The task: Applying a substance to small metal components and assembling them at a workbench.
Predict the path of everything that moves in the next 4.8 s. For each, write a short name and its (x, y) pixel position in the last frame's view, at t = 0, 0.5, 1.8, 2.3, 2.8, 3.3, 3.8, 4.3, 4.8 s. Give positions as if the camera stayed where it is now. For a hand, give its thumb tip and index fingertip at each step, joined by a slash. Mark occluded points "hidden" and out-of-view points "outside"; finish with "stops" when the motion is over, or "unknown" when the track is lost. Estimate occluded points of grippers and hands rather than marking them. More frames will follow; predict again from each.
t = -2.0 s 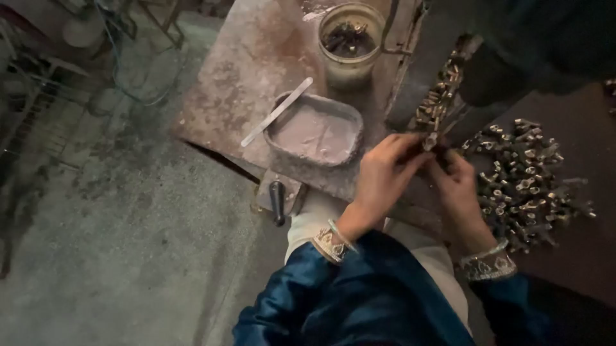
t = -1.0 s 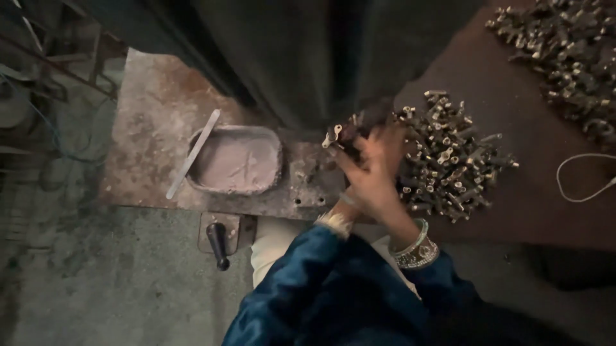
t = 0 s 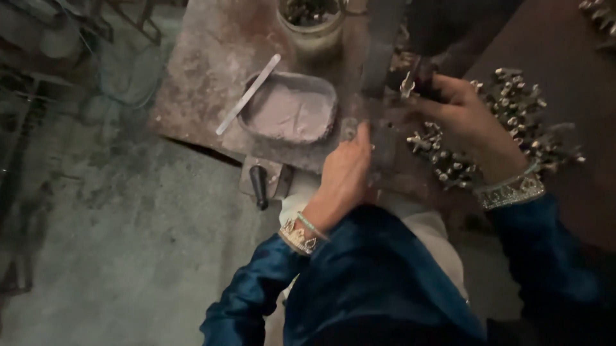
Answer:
dark handheld holder block: (426, 85) (428, 85) (434, 99) (433, 104) (424, 104) (417, 103) (420, 129) (398, 149) (418, 117)
small metal fitting: (407, 85) (406, 86) (422, 89) (420, 94) (411, 93) (405, 95) (400, 123) (335, 65) hidden
small metal fitting: (388, 159) (368, 150) (368, 150) (368, 150) (368, 150) (368, 150) (379, 135) (390, 121) (400, 107)
small brass pin: hidden hidden (334, 138) (362, 167) hidden hidden hidden hidden hidden
left hand: (368, 167)/(368, 134) (442, 138)/(449, 129) (326, 143)/(329, 134) (361, 178)/(358, 168) (363, 151)/(357, 135) (359, 159)/(353, 140) (368, 136)/(381, 111) (320, 91)/(313, 71) (395, 123)/(391, 102)
right hand: (412, 101)/(399, 92) (415, 108)/(405, 98) (421, 105)/(420, 102) (420, 107)/(422, 101) (409, 106)/(406, 100) (407, 108)/(403, 100) (408, 137)/(404, 123) (414, 170)/(404, 151) (408, 123)/(403, 117)

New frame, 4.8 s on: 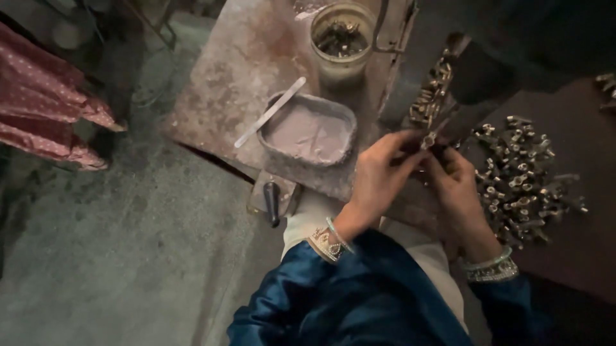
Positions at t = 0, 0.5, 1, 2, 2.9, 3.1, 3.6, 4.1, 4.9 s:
dark handheld holder block: (439, 151) (435, 148) (438, 135) (447, 130) (440, 134) (450, 128) (452, 140) (463, 149) (455, 141)
small metal fitting: (428, 140) (427, 137) (432, 119) (442, 115) (425, 135) (435, 126) (439, 135) (450, 138) (441, 129)
small brass pin: hidden hidden hidden hidden (425, 189) (425, 189) (375, 173) (335, 159) (372, 190)
left hand: (423, 156)/(421, 135) (415, 151)/(404, 120) (405, 186)/(408, 171) (455, 138)/(449, 133) (397, 220)/(415, 186) (387, 206)/(397, 167) (421, 209)/(423, 199) (329, 161)/(333, 159) (364, 195)/(364, 187)
right hand: (429, 156)/(424, 149) (426, 148)/(422, 138) (422, 136)/(421, 128) (431, 132)/(434, 118) (431, 151)/(424, 135) (435, 143)/(426, 130) (439, 140)/(435, 127) (448, 151)/(451, 161) (443, 142)/(450, 133)

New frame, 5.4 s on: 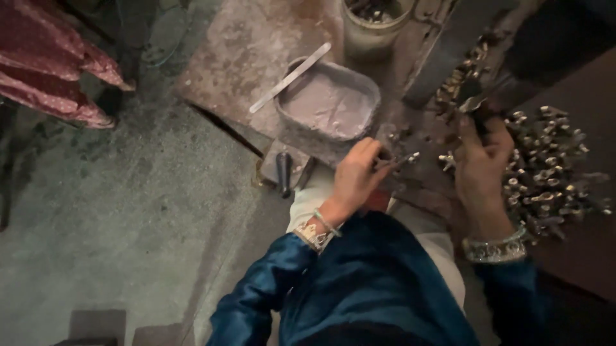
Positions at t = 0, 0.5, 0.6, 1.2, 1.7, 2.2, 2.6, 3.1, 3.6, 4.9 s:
dark handheld holder block: (480, 120) (475, 116) (474, 119) (452, 141) (420, 172) (445, 133) (473, 123) (448, 128) (467, 107) (484, 124)
small metal fitting: (471, 104) (465, 102) (464, 105) (445, 121) hidden hidden hidden hidden hidden hidden
small metal fitting: (411, 159) (411, 159) (411, 159) (411, 159) (411, 159) (433, 125) (469, 103) (436, 116) (451, 105) (472, 110)
small metal fitting: hidden hidden hidden hidden hidden hidden hidden hidden (462, 191) (408, 157)
left hand: (391, 167)/(382, 152) (409, 134)/(404, 123) (398, 137)/(393, 120) (426, 135)/(458, 111) (391, 161)/(392, 153) (429, 137)/(430, 114) (422, 117)/(421, 100) (446, 164)/(441, 153) (443, 196)/(452, 181) (345, 127)/(349, 124)
right hand: (465, 120)/(469, 120) (464, 115)/(463, 110) (458, 121)/(455, 119) (444, 143)/(444, 128) (422, 187)/(427, 172) (435, 139)/(430, 125) (455, 120)/(456, 112) (436, 128)/(432, 118) (454, 123)/(441, 112) (468, 124)/(466, 127)

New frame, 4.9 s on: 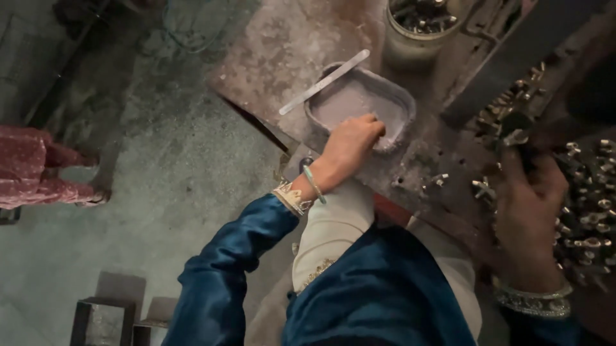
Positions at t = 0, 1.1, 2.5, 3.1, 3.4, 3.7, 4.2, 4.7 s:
dark handheld holder block: (526, 153) (522, 149) (505, 172) (441, 201) (448, 172) (483, 165) (504, 149) (493, 148)
small metal fitting: (515, 137) (512, 134) (529, 131) hidden hidden hidden hidden hidden
small metal fitting: (438, 182) (438, 182) (438, 182) (438, 182) (422, 147) (459, 163) (502, 130) (484, 132)
small brass pin: (380, 137) (418, 185) hidden hidden hidden hidden hidden hidden
left hand: (374, 138)/(378, 136) (407, 194)/(410, 185) (485, 164)/(515, 134) (415, 185)/(417, 173) (420, 148)/(425, 130) (455, 174)/(459, 153) (486, 141)/(476, 105) (463, 202)/(483, 185)
right hand: (509, 150)/(506, 154) (506, 146)/(505, 144) (482, 166)/(477, 158) (441, 218)/(447, 207) (442, 190)/(453, 177) (466, 173)/(477, 158) (493, 151)/(492, 143) (480, 143)/(476, 139)

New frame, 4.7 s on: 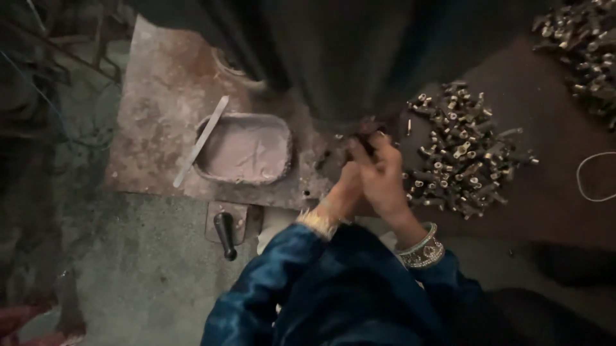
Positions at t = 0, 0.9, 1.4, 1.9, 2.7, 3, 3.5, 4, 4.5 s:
dark handheld holder block: (365, 142) (361, 124) (361, 124) (375, 141) (373, 137) (373, 141) (369, 148) (370, 142) (392, 164)
small metal fitting: (344, 137) (343, 130) (342, 129) (359, 135) (356, 129) (355, 133) (350, 142) (352, 134) (312, 185)
small metal fitting: hidden (350, 188) (338, 189) (326, 190) stops
small brass pin: hidden hidden hidden hidden (289, 174) (323, 204) hidden hidden hidden
left hand: (383, 185)/(391, 164) (343, 214)/(353, 190) (356, 188)/(355, 168) (304, 206)/(303, 188) (279, 180)/(282, 172) (317, 215)/(314, 204) (313, 195)/(305, 184) (312, 193)/(307, 180) (306, 188)/(272, 161)
right hand: (351, 144)/(348, 140) (357, 139)/(346, 133) (353, 141)/(344, 130) (368, 146)/(366, 138) (360, 139)/(359, 133) (360, 143)/(359, 138) (355, 148)/(353, 152) (356, 148)/(354, 146) (369, 162)/(363, 153)

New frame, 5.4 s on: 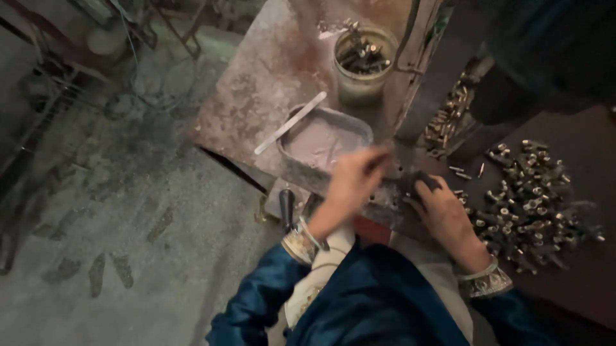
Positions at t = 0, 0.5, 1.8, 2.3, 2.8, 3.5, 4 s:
dark handheld holder block: (417, 185) (453, 158) (454, 141) (458, 144) (462, 148) (474, 157) (466, 156)
small metal fitting: (389, 160) (444, 142) (440, 139) (445, 141) (446, 143) (461, 144) (454, 145)
small metal fitting: hidden hidden (425, 224) (413, 206) (400, 189) stops
small brass pin: hidden hidden (435, 195) (435, 195) (454, 194) (359, 163) (364, 172)
left hand: (385, 164)/(389, 146) (441, 154)/(433, 130) (426, 220)/(428, 214) (405, 212)/(422, 187) (436, 208)/(440, 197) (350, 166)/(348, 166) (353, 177)/(356, 170)
right hand: (411, 198)/(415, 181) (443, 160)/(439, 159) (442, 152)/(434, 144) (447, 156)/(440, 143) (448, 155)/(439, 145) (460, 156)/(457, 167) (453, 164)/(457, 180)

